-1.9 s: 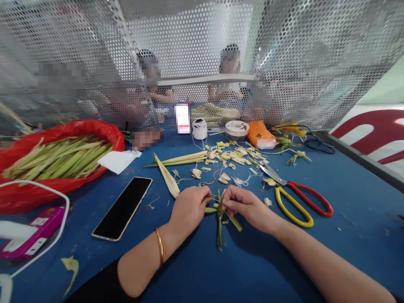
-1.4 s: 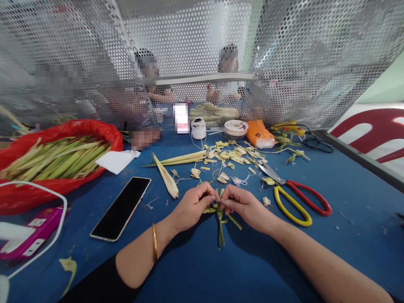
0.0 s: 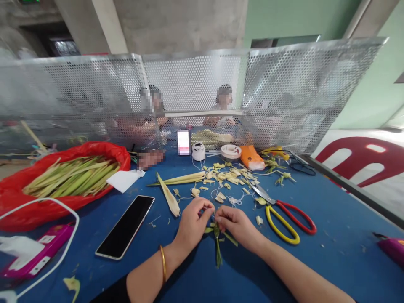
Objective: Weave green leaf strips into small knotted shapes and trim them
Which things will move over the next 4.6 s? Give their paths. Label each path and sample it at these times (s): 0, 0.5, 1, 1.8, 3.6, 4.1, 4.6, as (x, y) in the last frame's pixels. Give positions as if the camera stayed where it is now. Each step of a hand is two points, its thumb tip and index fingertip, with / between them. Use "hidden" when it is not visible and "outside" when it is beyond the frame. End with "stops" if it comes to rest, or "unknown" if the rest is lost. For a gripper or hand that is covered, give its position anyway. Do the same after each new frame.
small woven green leaf knot: (217, 229) (214, 219) (200, 212) (201, 211) (203, 211) (205, 210) (208, 209)
red and yellow handled scissors: (271, 203) (271, 203) (272, 204) (283, 199) hidden (245, 212) (249, 215)
left hand: (212, 207)/(211, 207) (224, 216)/(218, 216) (206, 209)/(203, 215) (206, 206)/(206, 214) (206, 208)/(204, 214) (211, 206)/(208, 205) (210, 206)/(214, 210)
right hand: (215, 215)/(221, 223) (223, 206)/(226, 212) (281, 215)/(272, 207) (282, 209)/(284, 194) unknown

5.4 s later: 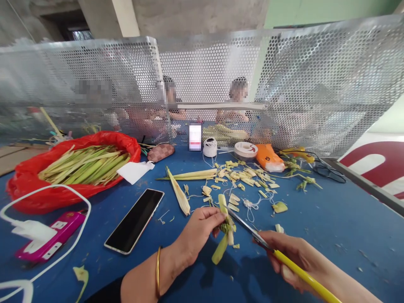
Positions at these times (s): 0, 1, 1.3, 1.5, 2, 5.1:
small woven green leaf knot: (227, 226) (227, 228) (228, 228) (228, 229) (228, 222) (219, 210)
red and yellow handled scissors: (265, 244) (263, 244) (263, 245) (264, 247) (269, 232) (278, 252)
left hand: (228, 212)/(228, 229) (231, 217)/(234, 232) (230, 218)/(234, 231) (231, 218)/(234, 233) (228, 208)/(230, 223) (230, 217)/(222, 200)
right hand: (273, 263)/(253, 238) (272, 264)/(245, 251) (271, 266)/(246, 252) (270, 270)/(248, 252) (279, 247)/(251, 228) (276, 278)/(268, 236)

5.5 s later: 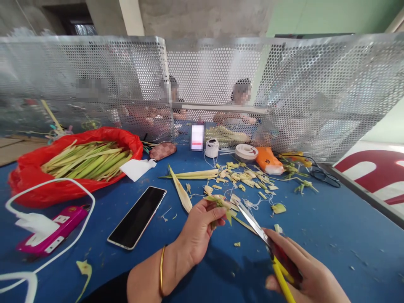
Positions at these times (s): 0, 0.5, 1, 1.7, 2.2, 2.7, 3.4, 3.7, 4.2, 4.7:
small woven green leaf knot: (222, 205) (220, 213) (220, 213) (222, 223) (222, 223) (226, 217) (231, 217) (232, 220) stops
red and yellow handled scissors: (268, 244) (263, 248) (264, 249) (261, 249) (262, 249) (285, 250) (286, 257) (287, 260) (287, 264) (288, 266)
left hand: (227, 207)/(223, 199) (217, 203)/(224, 206) (218, 203)/(225, 208) (223, 209)/(228, 213) (223, 209)/(227, 214) (224, 206)/(228, 211) (239, 223)/(236, 217) (239, 226)/(232, 221) (241, 230)/(232, 223) (241, 232)/(233, 225)
right hand: (263, 271)/(262, 230) (257, 268)/(259, 230) (257, 272)/(261, 233) (261, 267)/(260, 231) (264, 268)/(261, 232) (274, 263)/(273, 230) (289, 288)/(274, 240) (294, 285)/(276, 240) (299, 286)/(277, 244) (300, 292)/(278, 247)

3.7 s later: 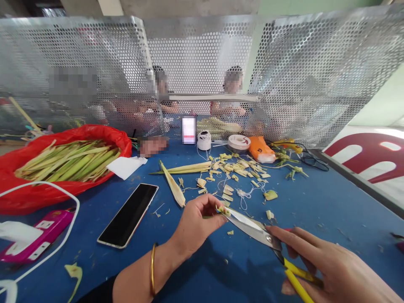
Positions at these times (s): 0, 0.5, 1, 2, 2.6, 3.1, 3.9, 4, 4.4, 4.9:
small woven green leaf knot: (222, 211) (221, 212) (223, 213) (224, 213) (222, 202) (223, 205) (231, 211) (231, 215) (232, 218) (235, 225)
red and yellow handled scissors: (276, 245) (277, 249) (278, 250) (275, 251) (263, 222) (269, 221) stops
left hand: (229, 217)/(223, 212) (231, 220)/(222, 215) (231, 222)/(223, 216) (233, 222)/(225, 216) (224, 210)/(218, 200) (222, 205)/(225, 206) (224, 202)/(226, 211) (227, 206)/(225, 213) (239, 223)/(236, 224) (238, 230)/(236, 233)
right hand: (283, 267)/(266, 227) (288, 268)/(267, 231) (288, 273)/(268, 234) (282, 272)/(265, 235) (267, 222)/(260, 217) (228, 205)/(225, 199) (229, 213)/(229, 214) (228, 218)/(230, 215) (230, 215)/(230, 215) (230, 215)/(234, 220)

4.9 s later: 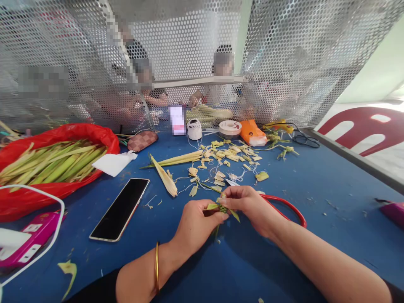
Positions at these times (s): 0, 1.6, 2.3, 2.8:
small woven green leaf knot: (223, 208) (236, 157) (280, 149) (276, 147)
left hand: (227, 213)/(225, 216) (206, 181)/(210, 187) (216, 197)/(217, 200) (217, 204)/(219, 204)
right hand: (217, 199)/(222, 203) (243, 169)/(240, 177) (279, 155)/(283, 157) (275, 149)/(280, 152)

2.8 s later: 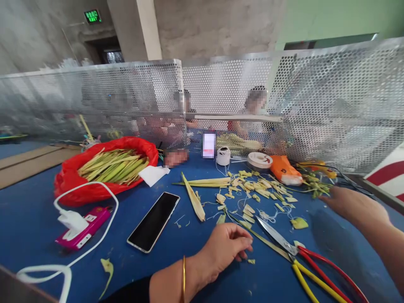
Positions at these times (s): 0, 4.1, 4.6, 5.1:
bunch of green husks: hidden hidden (116, 169) (120, 162)
left hand: (252, 241)/(253, 241) (173, 162)/(170, 157) (132, 173)/(127, 169) (117, 164)/(111, 164)
right hand: (318, 192)/(324, 197) (264, 208)/(259, 219) stops

